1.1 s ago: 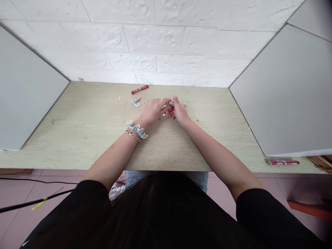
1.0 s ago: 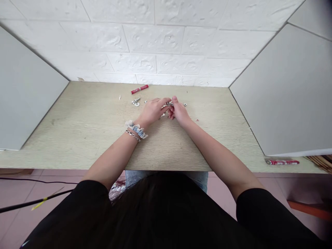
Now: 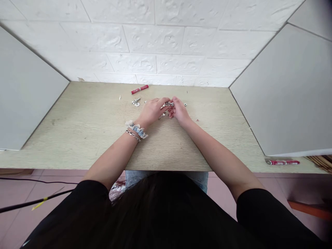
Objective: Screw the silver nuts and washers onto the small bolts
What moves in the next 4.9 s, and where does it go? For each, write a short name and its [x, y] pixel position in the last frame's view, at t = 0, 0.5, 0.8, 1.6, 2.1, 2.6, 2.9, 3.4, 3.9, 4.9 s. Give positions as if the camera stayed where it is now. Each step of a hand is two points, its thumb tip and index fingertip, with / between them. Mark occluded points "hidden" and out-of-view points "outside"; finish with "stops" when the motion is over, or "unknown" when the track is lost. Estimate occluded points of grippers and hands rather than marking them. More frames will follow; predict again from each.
right hand: [171, 92]/[169, 103] [172, 93]/[168, 107] [169, 95]/[172, 105] [168, 104]/[171, 102] [170, 92]/[170, 102] [172, 91]/[168, 109] [171, 92]/[168, 106] [167, 95]/[170, 104] [168, 102]/[171, 103] [167, 109]/[166, 110]

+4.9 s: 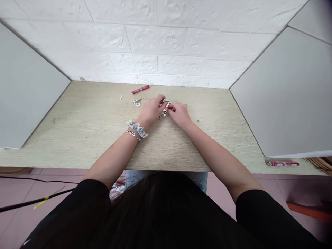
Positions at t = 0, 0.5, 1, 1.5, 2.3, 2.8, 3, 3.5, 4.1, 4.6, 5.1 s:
left hand: [165, 103]/[165, 99] [166, 105]/[165, 100] [166, 104]/[165, 100] [168, 106]/[168, 101] [167, 106]/[167, 101] [168, 106]/[167, 101] [168, 106]/[167, 101] [168, 108]/[170, 104] [168, 107]/[171, 101] [169, 107]/[172, 103] [169, 108]/[173, 103]
right hand: [167, 109]/[167, 111] [167, 112]/[163, 114] [168, 109]/[164, 110] [171, 103]/[168, 104] [168, 110]/[169, 112] [170, 109]/[167, 112] [171, 105]/[167, 105] [167, 101]/[165, 106] [166, 100]/[167, 107] [166, 99]/[165, 105] [168, 102]/[166, 104]

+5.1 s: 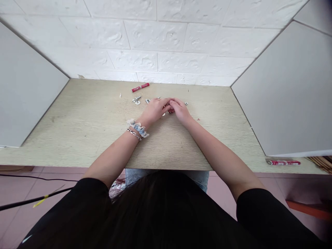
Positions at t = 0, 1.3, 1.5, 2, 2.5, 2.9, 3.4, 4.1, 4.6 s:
right hand: [168, 101]/[166, 103] [171, 93]/[168, 103] [170, 93]/[168, 104] [168, 95]/[169, 104] [168, 95]/[170, 103] [168, 96]/[170, 104] [168, 95]/[170, 104] [168, 97]/[170, 102] [169, 97]/[168, 102]

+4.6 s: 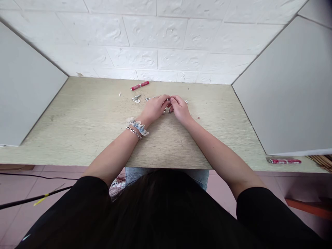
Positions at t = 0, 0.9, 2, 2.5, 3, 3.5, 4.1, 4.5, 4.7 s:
left hand: [168, 102]/[170, 100] [169, 103]/[170, 101] [169, 105]/[170, 102] [169, 105]/[170, 103] [167, 104]/[170, 100] [165, 101]/[167, 100] [162, 96]/[163, 100] [150, 98]/[150, 102] [150, 99]/[149, 97]
right hand: [169, 96]/[168, 101] [169, 93]/[170, 102] [169, 98]/[169, 103] [169, 100]/[168, 105] [168, 102]/[166, 104] [168, 104]/[164, 103] [167, 101]/[167, 104] stops

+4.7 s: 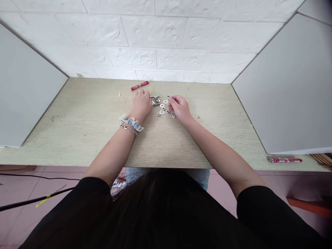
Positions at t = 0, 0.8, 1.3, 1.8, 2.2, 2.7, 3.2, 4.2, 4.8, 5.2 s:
small silver fastener: hidden [151, 97] [161, 96] [164, 95] [164, 95] [166, 95] [168, 93] [168, 96] [166, 98] [165, 98]
small silver bolt: [137, 97] [137, 97] [137, 97] [137, 97] [137, 97] [137, 97] hidden hidden hidden [149, 94]
left hand: [149, 99]/[148, 97] [149, 99]/[152, 101] [160, 94]/[161, 94] [167, 98]/[166, 96] [166, 98]/[165, 95] [170, 100]/[169, 95] [152, 98]/[151, 91] [145, 101]/[143, 88] [146, 100]/[150, 100] [148, 96]/[153, 94]

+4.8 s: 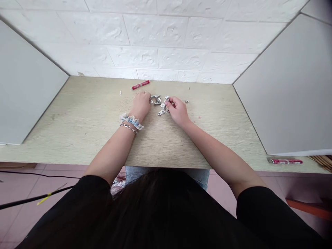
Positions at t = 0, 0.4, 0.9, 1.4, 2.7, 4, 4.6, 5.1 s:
small silver bolt: hidden [150, 93] [146, 83] [152, 88] [159, 96] [158, 93] [161, 94] [164, 101]
flat silver washer: hidden hidden hidden hidden [167, 102] [171, 98] [174, 98] [170, 101]
left hand: [147, 99]/[151, 99] [149, 95]/[154, 93] [143, 79]/[146, 75] [149, 83]/[152, 81] [161, 94]/[161, 89] [161, 91]/[162, 95] [164, 96]/[165, 97] [167, 103]/[168, 106]
right hand: [164, 101]/[165, 104] [163, 102]/[164, 104] [162, 106]/[163, 108] [163, 106]/[164, 107] [164, 105]/[164, 107] [169, 98]/[168, 99] [171, 98]/[170, 101] [170, 104]/[171, 106]

